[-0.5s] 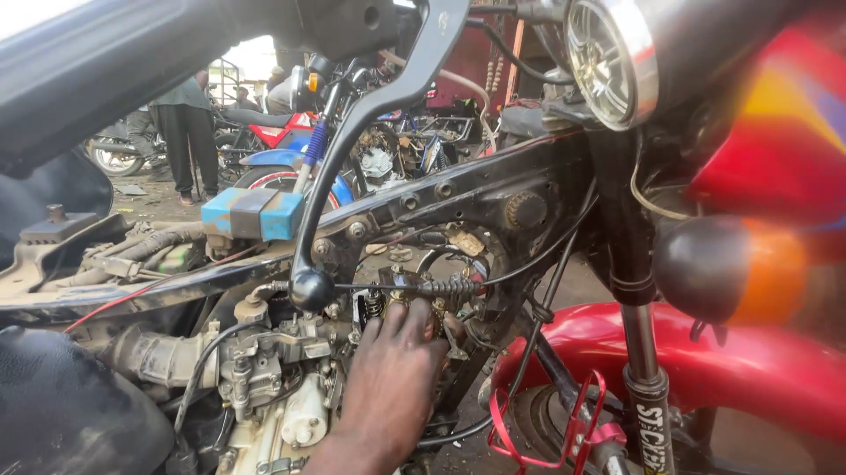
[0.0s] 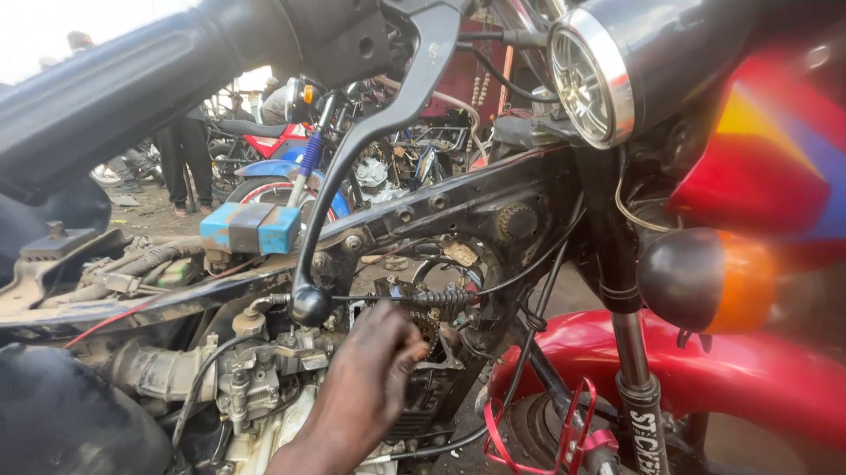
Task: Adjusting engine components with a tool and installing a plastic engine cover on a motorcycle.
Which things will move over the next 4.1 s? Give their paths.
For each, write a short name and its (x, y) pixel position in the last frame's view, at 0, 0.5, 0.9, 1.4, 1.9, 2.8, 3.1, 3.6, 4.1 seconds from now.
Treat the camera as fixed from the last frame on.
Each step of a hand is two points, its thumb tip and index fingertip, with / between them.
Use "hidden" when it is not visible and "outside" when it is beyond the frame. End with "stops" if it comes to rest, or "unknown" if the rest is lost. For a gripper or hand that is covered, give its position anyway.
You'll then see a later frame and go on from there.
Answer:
dark engine valve cover: hidden (399, 428) (396, 314) (414, 291) (426, 282) (450, 317) (458, 319) (446, 332) (443, 345)
left hand: (414, 351)/(412, 353) (470, 410)/(427, 414) (455, 385)/(448, 436) (441, 374)/(438, 406) (377, 334)/(391, 342) (377, 321)/(385, 296) (390, 333)/(402, 296) (381, 315)/(384, 280) (339, 306)/(365, 258)

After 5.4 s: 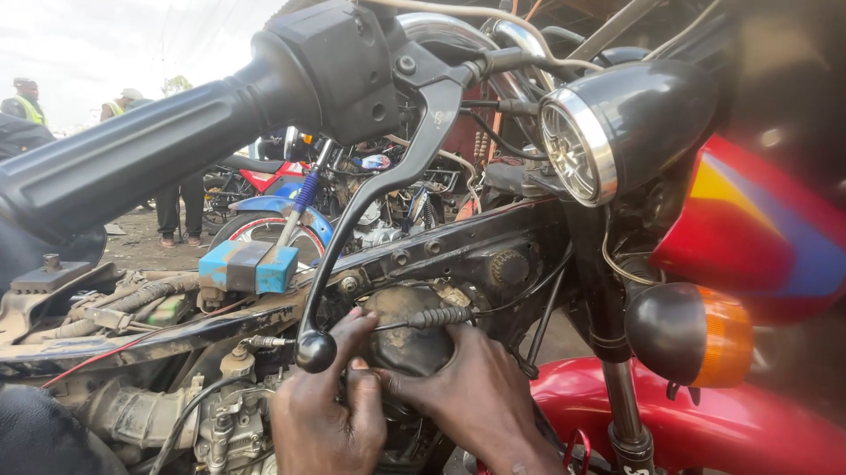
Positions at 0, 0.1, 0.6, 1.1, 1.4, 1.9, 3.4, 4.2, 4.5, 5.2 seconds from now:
dark engine valve cover: (412, 338) (411, 338) (393, 340) (406, 338) (403, 345) (425, 354) (402, 331) (404, 357) (420, 364) (411, 345)
left hand: (353, 369)/(373, 317) (353, 379)/(367, 338) (327, 386)/(340, 363) (325, 393)/(350, 334) (329, 388)/(356, 346) (394, 371)/(373, 300) (352, 354)/(364, 305) (318, 379)/(337, 373) (322, 380)/(331, 377) (369, 399)/(354, 371)
right hand: (367, 374)/(425, 340) (374, 378)/(422, 336) (351, 378)/(422, 362) (365, 358)/(429, 377) (370, 383)/(417, 368) (400, 412)/(422, 342) (369, 362)/(409, 337) (379, 381)/(415, 368) (388, 370)/(433, 362) (387, 378)/(425, 356)

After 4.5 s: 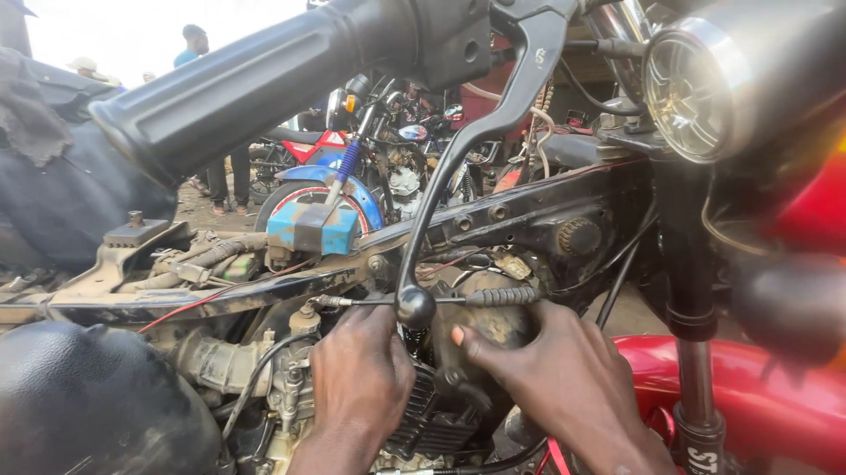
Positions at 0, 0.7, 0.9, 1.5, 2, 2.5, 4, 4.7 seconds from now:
dark engine valve cover: (486, 330) (475, 311) (465, 306) (466, 306) (472, 314) (474, 316) (462, 311) (461, 318)
left hand: (382, 341)/(390, 339) (431, 362)/(415, 334) (420, 342)/(414, 329) (411, 349)/(415, 342) (418, 350)/(431, 297) (402, 365)/(412, 348) (430, 359)/(417, 255) (397, 375)/(416, 252)
right hand: (457, 335)/(498, 330) (453, 342)/(488, 323) (437, 337)/(493, 329) (454, 352)/(489, 319) (460, 365)/(486, 297) (468, 362)/(469, 315) (443, 358)/(474, 318) (439, 354)/(457, 329)

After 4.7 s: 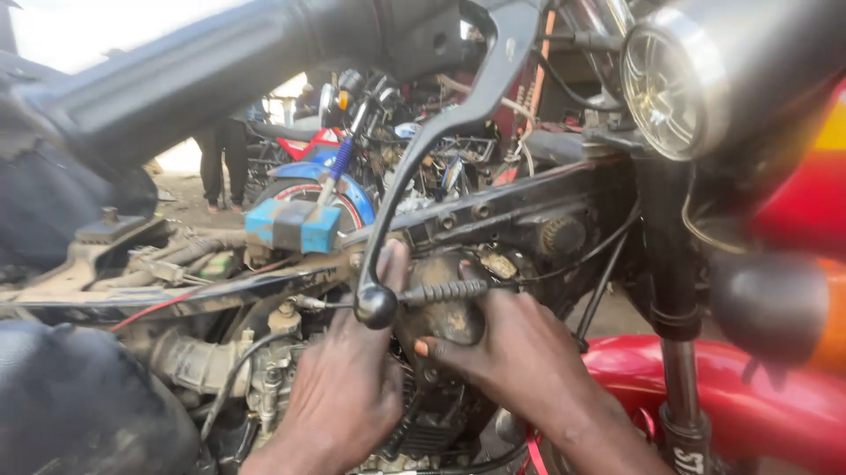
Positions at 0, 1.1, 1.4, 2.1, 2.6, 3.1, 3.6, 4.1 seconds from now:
left hand: (376, 369)/(395, 243) (418, 321)/(422, 245) (416, 272)/(412, 236) (424, 279)/(429, 224) (428, 274)/(421, 229) (435, 242)/(411, 234) (431, 243)/(406, 235) (432, 228)/(404, 241)
right hand: (419, 347)/(439, 321) (433, 298)/(447, 322) (424, 304)/(426, 310) (418, 313)/(426, 282) (422, 297)/(430, 282) (413, 321)/(467, 312) (417, 337)/(450, 297) (438, 357)/(437, 321)

